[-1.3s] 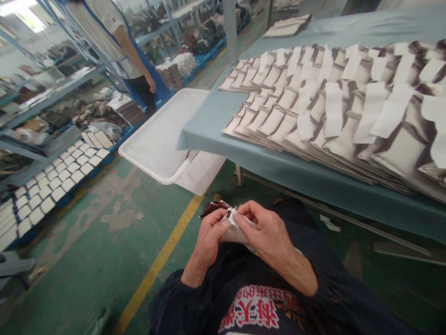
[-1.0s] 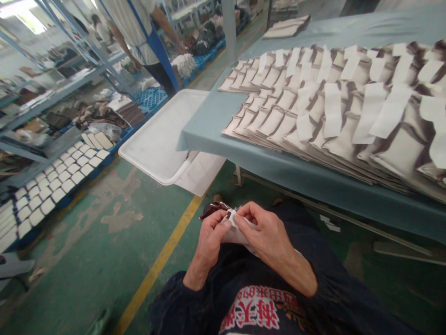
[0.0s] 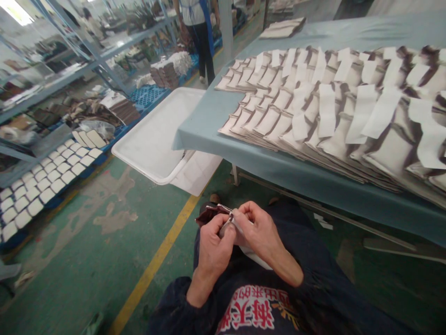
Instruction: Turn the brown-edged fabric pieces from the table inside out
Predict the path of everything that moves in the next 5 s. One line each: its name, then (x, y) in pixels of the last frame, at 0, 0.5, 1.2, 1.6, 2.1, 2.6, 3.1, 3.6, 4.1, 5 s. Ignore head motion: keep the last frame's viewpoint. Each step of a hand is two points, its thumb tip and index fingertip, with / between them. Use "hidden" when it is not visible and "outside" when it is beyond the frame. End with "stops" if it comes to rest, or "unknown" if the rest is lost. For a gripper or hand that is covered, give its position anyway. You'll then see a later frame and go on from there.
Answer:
brown-edged beige fabric piece: (236, 238) (240, 235) (234, 235) (222, 223) (231, 242) (235, 242) (250, 242) (256, 247) (240, 256) (250, 259)
white fabric strip: (249, 251) (244, 231) (243, 222) (236, 234) (241, 265) (240, 256) (238, 259) (242, 263) (250, 261) (282, 266)
left hand: (234, 226)/(239, 230) (234, 219)/(236, 226) (221, 201)/(223, 204) (218, 206)/(220, 210) (222, 229)/(229, 233) (221, 218)/(229, 213) (225, 223)/(235, 220) (232, 227)/(244, 226) (233, 225)/(250, 214) (248, 212)/(226, 225)
right hand: (235, 213)/(239, 220) (238, 201)/(233, 210) (238, 229)/(248, 236) (272, 265)/(274, 275) (224, 228)/(234, 216) (235, 214)/(246, 219) (244, 217)/(246, 224) (250, 226)/(252, 231) (244, 202)/(249, 222) (261, 221)/(280, 228)

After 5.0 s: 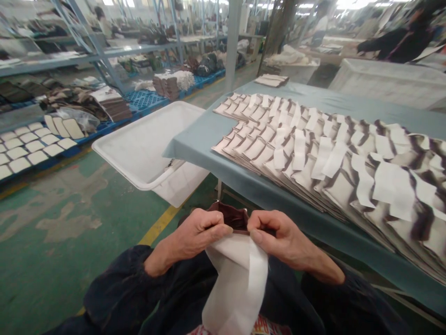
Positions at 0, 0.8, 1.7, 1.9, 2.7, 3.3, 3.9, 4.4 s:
brown-edged beige fabric piece: (230, 272) (224, 281) (226, 267) (224, 266) (219, 265) (229, 266) (225, 262) (238, 278)
white fabric strip: (257, 279) (246, 285) (244, 290) (242, 290) (228, 285) (207, 281) (179, 262) (182, 258)
left hand: (233, 226)/(210, 238) (224, 224)/(231, 238) (236, 243)/(208, 249) (229, 244)/(197, 246) (228, 224)/(203, 240) (223, 227)/(193, 237) (198, 207)/(193, 220) (233, 236)/(234, 240)
right hand: (244, 235)/(258, 243) (238, 254)/(257, 263) (234, 246)/(246, 254) (233, 246)/(241, 254) (231, 237)/(238, 241) (232, 232)/(236, 235) (237, 226)/(244, 229) (239, 237)/(246, 237)

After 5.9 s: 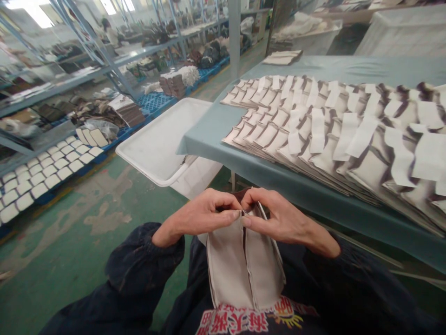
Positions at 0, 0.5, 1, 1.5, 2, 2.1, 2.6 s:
brown-edged beige fabric piece: (245, 259) (245, 261) (243, 264) (241, 261) (245, 261) (246, 259) (241, 241)
right hand: (242, 219)/(247, 215) (244, 217)/(246, 217) (241, 221)/(244, 220) (243, 214)/(244, 218) (246, 209)/(244, 212) stops

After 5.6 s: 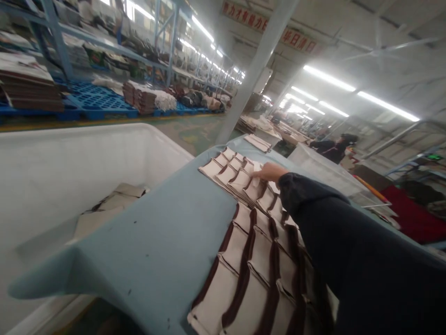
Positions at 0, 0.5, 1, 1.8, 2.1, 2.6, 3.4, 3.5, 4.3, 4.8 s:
white fabric strip: (256, 168) (265, 161) hidden hidden hidden hidden hidden hidden hidden hidden
right hand: (253, 175)/(259, 176) (264, 165)/(274, 169) unknown

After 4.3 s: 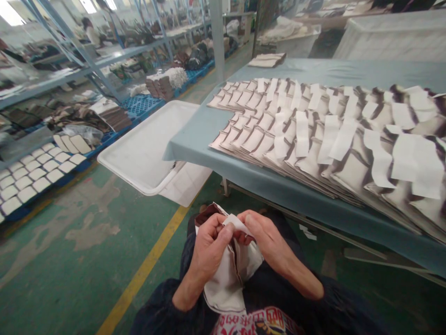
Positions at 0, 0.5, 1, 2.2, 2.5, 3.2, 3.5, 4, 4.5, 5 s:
brown-edged beige fabric piece: (229, 267) (223, 269) (208, 281) (238, 258) (235, 254) (227, 255) (226, 257) (225, 259) (221, 259) (225, 258)
white fabric strip: hidden hidden hidden (210, 263) (208, 261) (203, 264) (202, 264) (201, 266) hidden hidden
white fabric strip: (238, 225) (234, 226) (217, 248) (236, 217) (232, 217) (224, 219) (226, 219) (227, 223) (237, 261) (235, 253)
left hand: (236, 226)/(232, 234) (210, 216)/(210, 240) (202, 252)/(200, 263) (226, 218)/(230, 219) (224, 221)/(230, 219) (214, 224)/(224, 221) (215, 225)/(222, 223) (218, 227)/(220, 228) (216, 230)/(216, 235) (219, 233)/(225, 236)
right hand: (240, 215)/(234, 231) (232, 220)/(236, 231) (216, 240)/(222, 252) (236, 211)/(242, 224) (233, 212)/(239, 224) (222, 213)/(231, 224) (221, 216)/(228, 226) (220, 218)/(229, 229) (216, 221)/(226, 232) (221, 219)/(230, 237)

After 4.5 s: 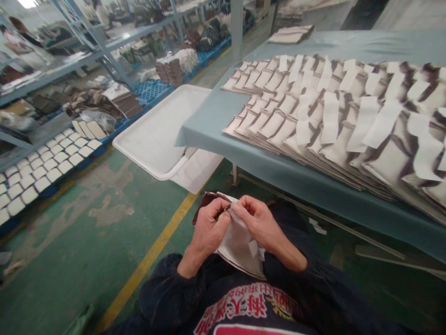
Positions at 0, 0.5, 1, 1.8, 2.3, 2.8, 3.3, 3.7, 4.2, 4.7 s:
brown-edged beige fabric piece: (234, 240) (238, 240) (248, 244) (249, 246) (249, 245) (247, 248) (251, 247) (249, 249) (244, 252) (250, 256)
white fabric strip: (251, 244) (248, 236) (255, 240) (256, 257) (249, 248) (248, 246) (250, 253) (251, 261) (252, 262) (249, 286)
left hand: (229, 213)/(230, 218) (233, 216)/(239, 220) (238, 221)/(240, 226) (237, 225)/(244, 221) (234, 222)/(245, 220) (237, 219)/(247, 219) (248, 233)/(241, 234) (247, 231)/(230, 241) (249, 237)/(233, 241) (256, 257)/(237, 262)
right hand: (230, 204)/(240, 216) (235, 203)/(243, 221) (255, 209)/(247, 198) (247, 220)/(262, 220) (253, 222)/(259, 225) (254, 221)/(260, 225) (260, 229)/(254, 236) (254, 234)/(254, 243) (257, 230)/(256, 239) (266, 256)/(267, 268)

